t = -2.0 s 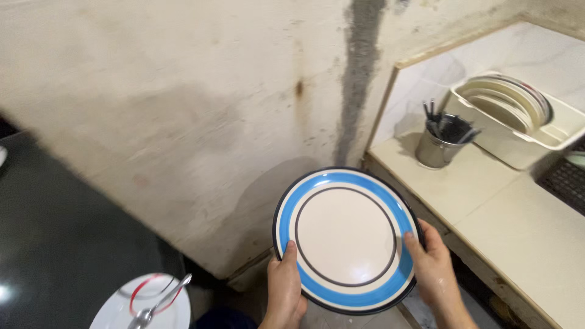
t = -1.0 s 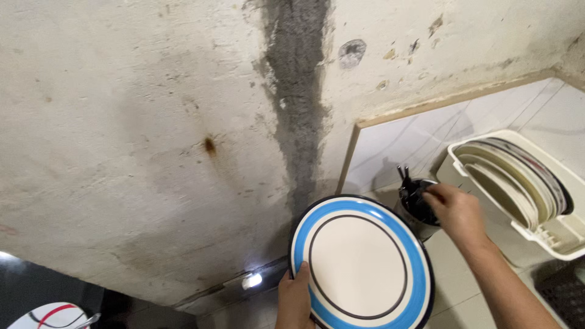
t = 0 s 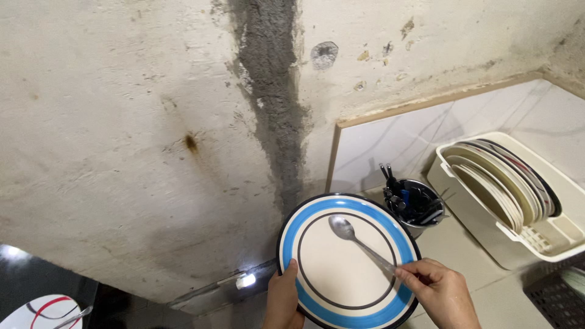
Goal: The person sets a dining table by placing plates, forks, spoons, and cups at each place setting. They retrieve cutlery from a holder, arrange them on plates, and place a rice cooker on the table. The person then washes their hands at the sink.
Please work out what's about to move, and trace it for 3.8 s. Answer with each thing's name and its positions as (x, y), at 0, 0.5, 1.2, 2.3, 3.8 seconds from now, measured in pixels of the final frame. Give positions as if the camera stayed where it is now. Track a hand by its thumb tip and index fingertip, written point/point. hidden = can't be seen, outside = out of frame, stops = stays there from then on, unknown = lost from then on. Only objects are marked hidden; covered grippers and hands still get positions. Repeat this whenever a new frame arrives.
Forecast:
metal spoon: (362, 245) (341, 247) (348, 246) (349, 245) (358, 248)
metal fork: hidden (438, 195) (435, 194) (418, 181) (425, 201)
left hand: (291, 262)/(298, 261) (281, 270)/(288, 269) (286, 270)/(293, 271) (286, 267)/(296, 268) (293, 265)/(303, 268)
right hand: (398, 271)/(398, 272) (443, 197)/(441, 181) (448, 188)/(447, 182) (441, 164)/(437, 157) (481, 200)/(470, 205)

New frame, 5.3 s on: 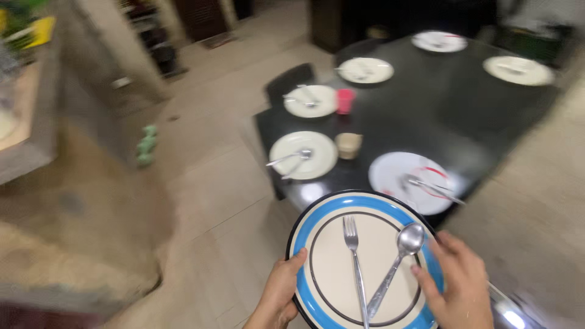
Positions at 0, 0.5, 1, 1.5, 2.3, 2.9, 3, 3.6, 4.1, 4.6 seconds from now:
blue-rimmed plate: (366, 265) (243, 201) (189, 146) (182, 98) (238, 56) (260, 50) (265, 48) (324, 28) (362, 53) (379, 66)
metal spoon: (395, 266) (283, 208) (233, 163) (223, 127) (263, 95) (274, 96) (277, 94) (328, 70) (356, 90) (367, 100)
metal fork: (357, 267) (248, 214) (198, 163) (192, 116) (247, 75) (267, 72) (272, 70) (326, 48) (361, 70) (377, 82)
left hand: (302, 250)/(315, 255) (199, 212)/(213, 214) (157, 164)/(172, 167) (157, 105)/(172, 108) (224, 52)/(235, 60) (261, 42)/(266, 50) (267, 41)/(271, 48) (326, 32)/(331, 36) (371, 53)/(373, 56) (392, 69)/(394, 73)
right hand: (419, 271)/(434, 244) (295, 194)/(302, 191) (243, 145)/(247, 148) (237, 115)/(245, 118) (283, 103)/(291, 105) (289, 112)/(298, 117) (290, 112)/(299, 117) (331, 78)/(341, 84) (355, 100)/(362, 107) (364, 106)/(369, 113)

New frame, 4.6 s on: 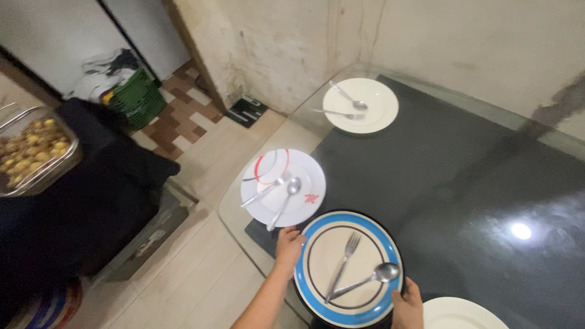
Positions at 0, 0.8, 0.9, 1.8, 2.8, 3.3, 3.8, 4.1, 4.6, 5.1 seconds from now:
metal spoon: (365, 281) (361, 269) (360, 268) (370, 292) (336, 233) stops
metal fork: (343, 265) (340, 256) (340, 255) (330, 272) (285, 223) stops
left hand: (304, 236)/(299, 229) (302, 242)/(294, 226) (322, 257)/(317, 240) (317, 291)/(326, 278) outside outside outside outside outside outside
right hand: (395, 289)/(401, 276) (390, 274)/(398, 257) (389, 270)/(406, 254) (374, 319)/(367, 310) outside outside outside outside outside outside

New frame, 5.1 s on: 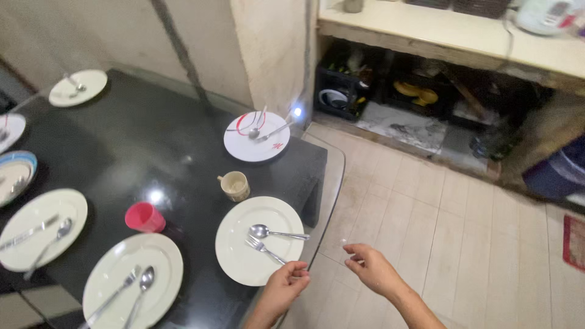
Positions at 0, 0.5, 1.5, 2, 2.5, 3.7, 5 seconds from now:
metal fork: (275, 132) (275, 132) (265, 134) (250, 128) (251, 131) (261, 148) hidden
left hand: (308, 280)/(308, 268) (307, 224)/(303, 216) (277, 156)/(269, 161) (267, 157)/(262, 167) (268, 159)/(265, 170) (283, 167)/(280, 171) (490, 42)/(487, 47)
right hand: (348, 261)/(345, 248) (319, 196)/(314, 188) (275, 137)/(268, 132) (259, 127)/(246, 124) (260, 131)/(257, 129) (289, 118)/(286, 112) (558, 56)/(562, 58)

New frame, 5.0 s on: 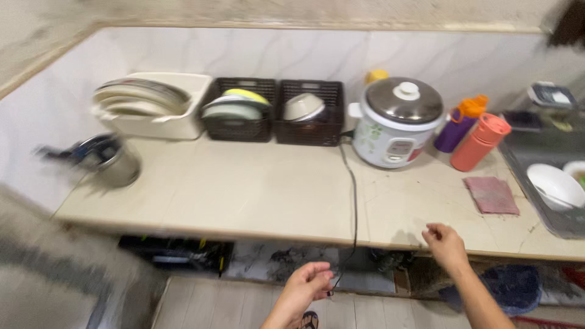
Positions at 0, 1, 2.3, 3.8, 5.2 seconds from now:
rice cooker pot with steel lid: (403, 101) (403, 101) (405, 106) (400, 112) (322, 155)
pink cloth: (492, 195) (445, 161) (453, 160) (453, 160) hidden
left hand: (326, 280)/(328, 271) (374, 151)/(363, 145) (367, 119)/(360, 118) (371, 118)/(363, 118) (293, 181)/(274, 184)
right hand: (425, 234)/(430, 228) (431, 168)/(437, 163) (396, 103)/(394, 90) (411, 91)/(418, 105) (321, 111)/(315, 120)

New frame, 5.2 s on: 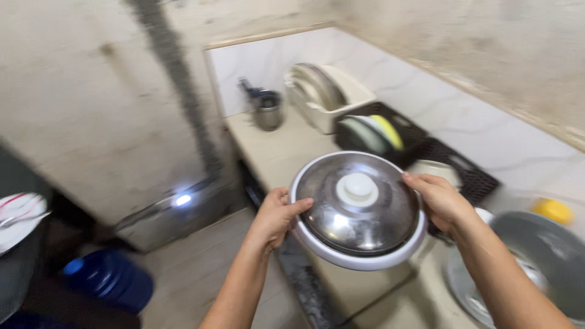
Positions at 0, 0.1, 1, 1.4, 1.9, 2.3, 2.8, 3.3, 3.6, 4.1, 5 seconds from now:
rice cooker pot with steel lid: (357, 207) (305, 202) outside outside outside outside outside outside outside outside hidden
left hand: (310, 199)/(302, 191) (266, 199)/(262, 193) outside outside outside outside outside outside outside (2, 214)/outside (196, 280)/(213, 263)
right hand: (407, 176)/(399, 181) (356, 165)/(351, 176) (69, 168)/(78, 178) (1, 167)/(5, 178) outside outside (1, 179)/(3, 183) outside outside (37, 210)/(37, 215) (346, 319)/(339, 311)

